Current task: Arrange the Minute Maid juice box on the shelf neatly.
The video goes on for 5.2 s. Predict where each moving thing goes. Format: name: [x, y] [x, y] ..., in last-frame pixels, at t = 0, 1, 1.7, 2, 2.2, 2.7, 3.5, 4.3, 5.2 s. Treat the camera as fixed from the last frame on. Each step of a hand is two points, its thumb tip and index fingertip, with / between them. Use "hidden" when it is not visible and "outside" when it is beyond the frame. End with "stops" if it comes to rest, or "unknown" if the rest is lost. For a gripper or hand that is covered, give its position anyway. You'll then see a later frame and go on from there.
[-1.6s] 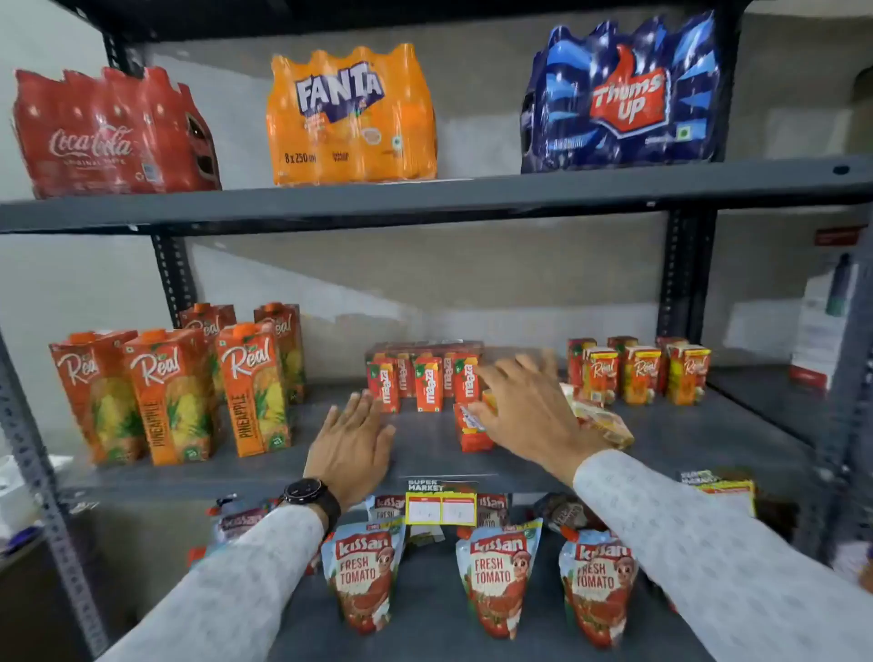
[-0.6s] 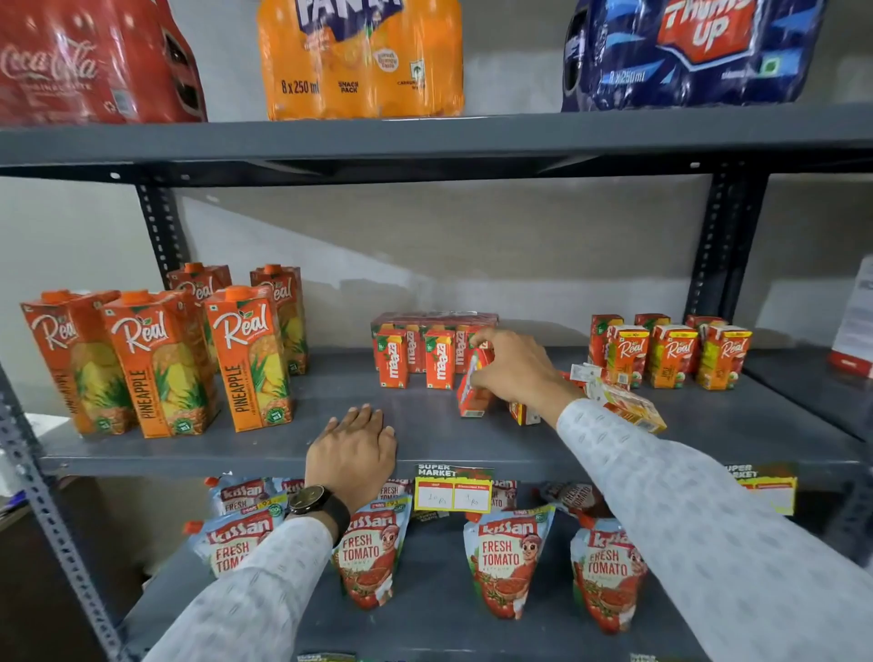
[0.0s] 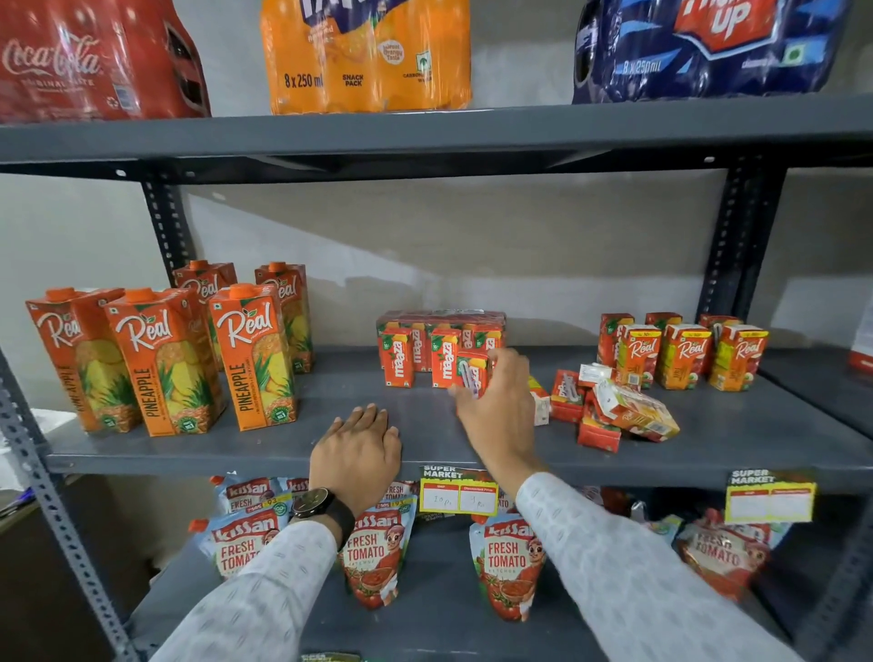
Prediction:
small red Maaza juice box: [472, 375] [458, 381] [424, 385] [399, 381] stops
small orange Real juice box: [539, 401] [539, 401] [539, 401] [539, 401] [539, 401] [500, 387] [518, 390] [479, 401] [473, 383]
right hand: [448, 386]/[488, 355] [428, 394]/[476, 360] [417, 398]/[436, 373] [391, 393]/[410, 369] [389, 397]/[410, 369] [489, 391]/[495, 373] [511, 414]/[540, 394] [484, 426]/[502, 392] [465, 394]/[486, 359]

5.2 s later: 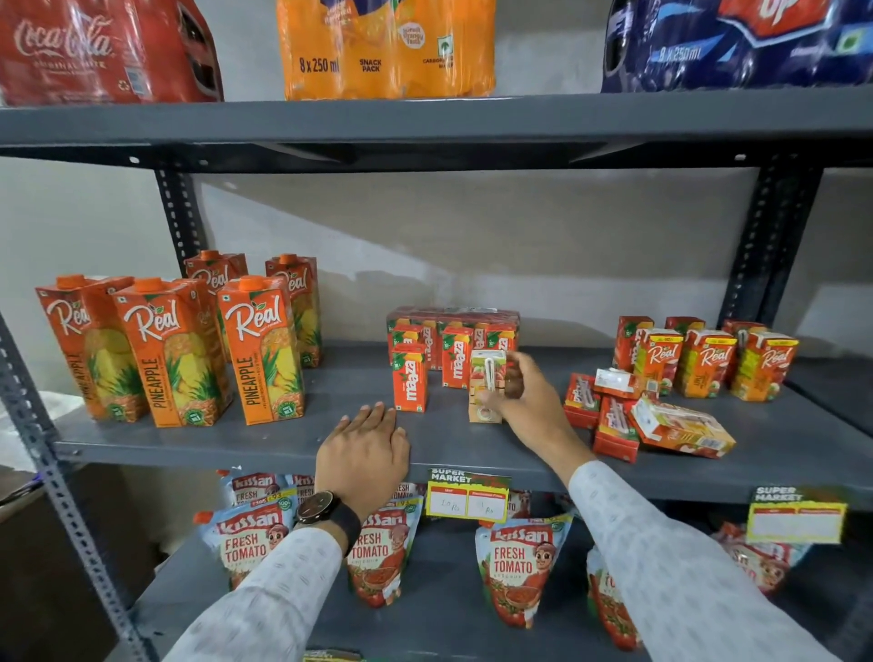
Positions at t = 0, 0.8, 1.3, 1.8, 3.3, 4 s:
small orange Real juice box: [487, 386] [487, 380] [482, 387] [480, 373] [805, 384] [800, 393]
left hand: [395, 430]/[387, 422] [396, 430]/[389, 416] [414, 436]/[410, 420] [442, 438]/[436, 418] [447, 442]/[435, 426] [449, 441]/[435, 426]
right hand: [477, 395]/[498, 360] [458, 400]/[494, 365] [483, 403]/[495, 364] [450, 388]/[489, 343] [775, 401]/[829, 401] [602, 361]/[604, 354]

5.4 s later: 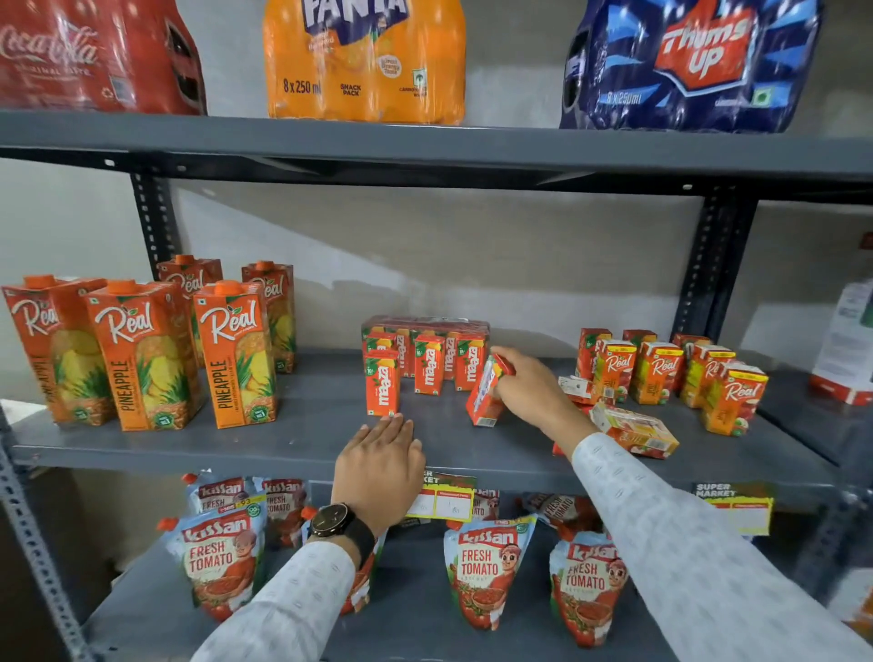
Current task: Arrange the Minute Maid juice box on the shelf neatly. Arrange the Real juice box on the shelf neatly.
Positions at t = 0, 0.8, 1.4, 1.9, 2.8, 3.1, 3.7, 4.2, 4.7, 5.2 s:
small red Maaza juice box: [488, 389] [478, 389] [475, 387] [423, 389] stops
small orange Real juice box: [574, 388] [574, 388] [574, 388] [574, 388] [564, 385] [550, 374] [506, 401] [508, 394] [507, 382] [505, 382]
left hand: [413, 443]/[407, 431] [414, 442]/[407, 427] [414, 441]/[408, 428] [413, 441]/[407, 430] [446, 448]/[435, 433] stops
right hand: [486, 382]/[491, 347] [458, 399]/[493, 370] [461, 400]/[488, 371] [424, 397]/[433, 364] [541, 393]/[587, 384] [538, 380]/[560, 380] [491, 418]/[528, 405] [517, 390]/[502, 343] [474, 393]/[532, 365] [478, 395]/[523, 374]

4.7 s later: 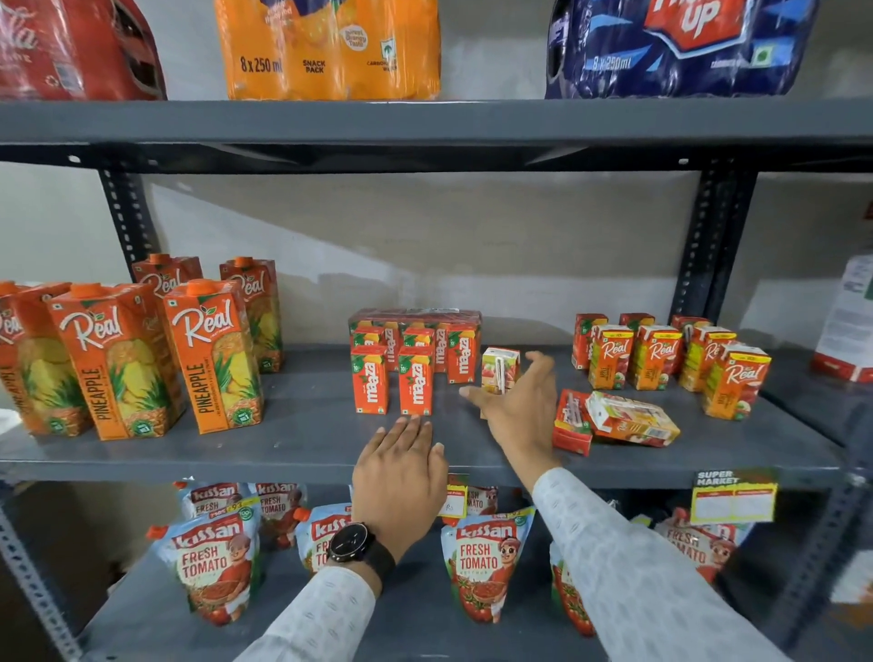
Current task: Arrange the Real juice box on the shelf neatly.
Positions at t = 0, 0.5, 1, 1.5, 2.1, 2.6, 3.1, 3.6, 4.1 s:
small red Maaza juice box: [573, 422] [573, 422] [573, 422] [573, 422] [573, 422] [573, 422] [573, 422] [573, 422] [516, 413]
small orange Real juice box: [499, 374] [497, 374] [495, 376] [494, 373] [491, 364] [682, 341] [686, 372] [681, 378] [681, 378]
right hand: [465, 387]/[525, 356] [469, 388]/[515, 365] [474, 391]/[507, 366] [462, 387]/[511, 361] [467, 379]/[499, 362] [646, 362]/[678, 353] [657, 386]/[696, 375] [551, 405]/[585, 379] [522, 427]/[519, 381]

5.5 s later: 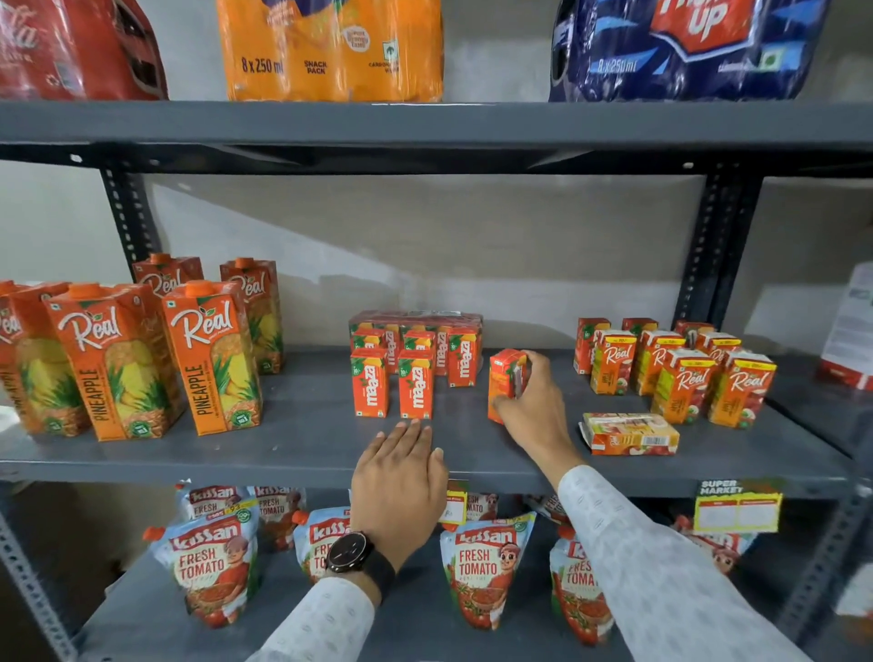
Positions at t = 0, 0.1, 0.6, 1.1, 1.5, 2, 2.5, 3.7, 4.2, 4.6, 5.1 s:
small red Maaza juice box: [507, 385] [505, 386] [501, 387] [469, 387] stops
small orange Real juice box: [629, 434] [629, 434] [629, 434] [629, 434] [629, 434] [620, 436] [610, 386] [599, 383] [600, 391] [622, 378] [641, 379]
left hand: [436, 451]/[427, 434] [437, 451]/[426, 432] [439, 450]/[427, 430] [437, 451]/[426, 433] [448, 450]/[436, 436] [545, 461]/[526, 434] stops
right hand: [486, 395]/[522, 357] [476, 390]/[527, 357] [492, 389]/[520, 360] [464, 391]/[480, 365] [497, 404]/[503, 372] [637, 444]/[611, 399] [578, 403]/[619, 385] [560, 398]/[613, 377] [585, 403]/[617, 368] [591, 395]/[632, 379] [606, 393]/[647, 372]

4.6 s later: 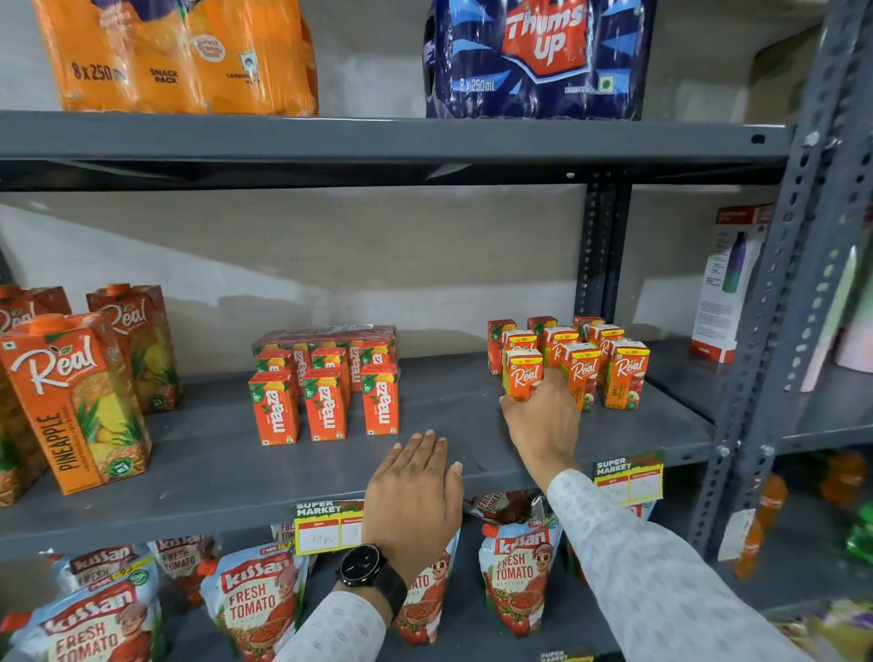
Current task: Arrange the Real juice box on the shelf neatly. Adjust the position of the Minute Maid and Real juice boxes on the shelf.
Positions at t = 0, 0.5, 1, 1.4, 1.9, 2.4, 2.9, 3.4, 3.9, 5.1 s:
small red Maaza juice box: [274, 410] [274, 410] [274, 410] [274, 410] [274, 410] [274, 410] [274, 410] [274, 410] [274, 410] [279, 433]
small red Maaza juice box: [325, 407] [325, 407] [325, 407] [325, 407] [325, 407] [325, 407] [325, 407] [325, 407] [325, 407] [319, 427]
small red Maaza juice box: [381, 401] [381, 401] [381, 401] [381, 401] [381, 401] [381, 401] [381, 401] [381, 401] [381, 401] [356, 424]
small orange Real juice box: [625, 375] [625, 375] [625, 375] [629, 376] [619, 377] [642, 398] stops
small orange Real juice box: [580, 374] [580, 374] [580, 374] [580, 374] [582, 380] [600, 401] [606, 405] [611, 400] stops
small orange Real juice box: [522, 375] [538, 374] [545, 382] [542, 380] [552, 381] [563, 404] stops
left hand: [455, 467]/[441, 444] [455, 465]/[442, 444] [521, 427]/[511, 422] [555, 395]/[532, 370] [571, 392]/[549, 376] [589, 415]/[568, 403] [597, 423]/[565, 399] [469, 392]/[441, 348] [261, 418]/[217, 388] [285, 437]/[283, 418]
right hand: [498, 394]/[533, 375] [512, 390]/[545, 367] [596, 398]/[604, 366] [631, 382]/[653, 351] [614, 381]/[609, 359] [635, 404]/[628, 382] [642, 410]/[649, 365] [516, 395]/[515, 330] [384, 407]/[414, 364] [351, 422]/[363, 392]

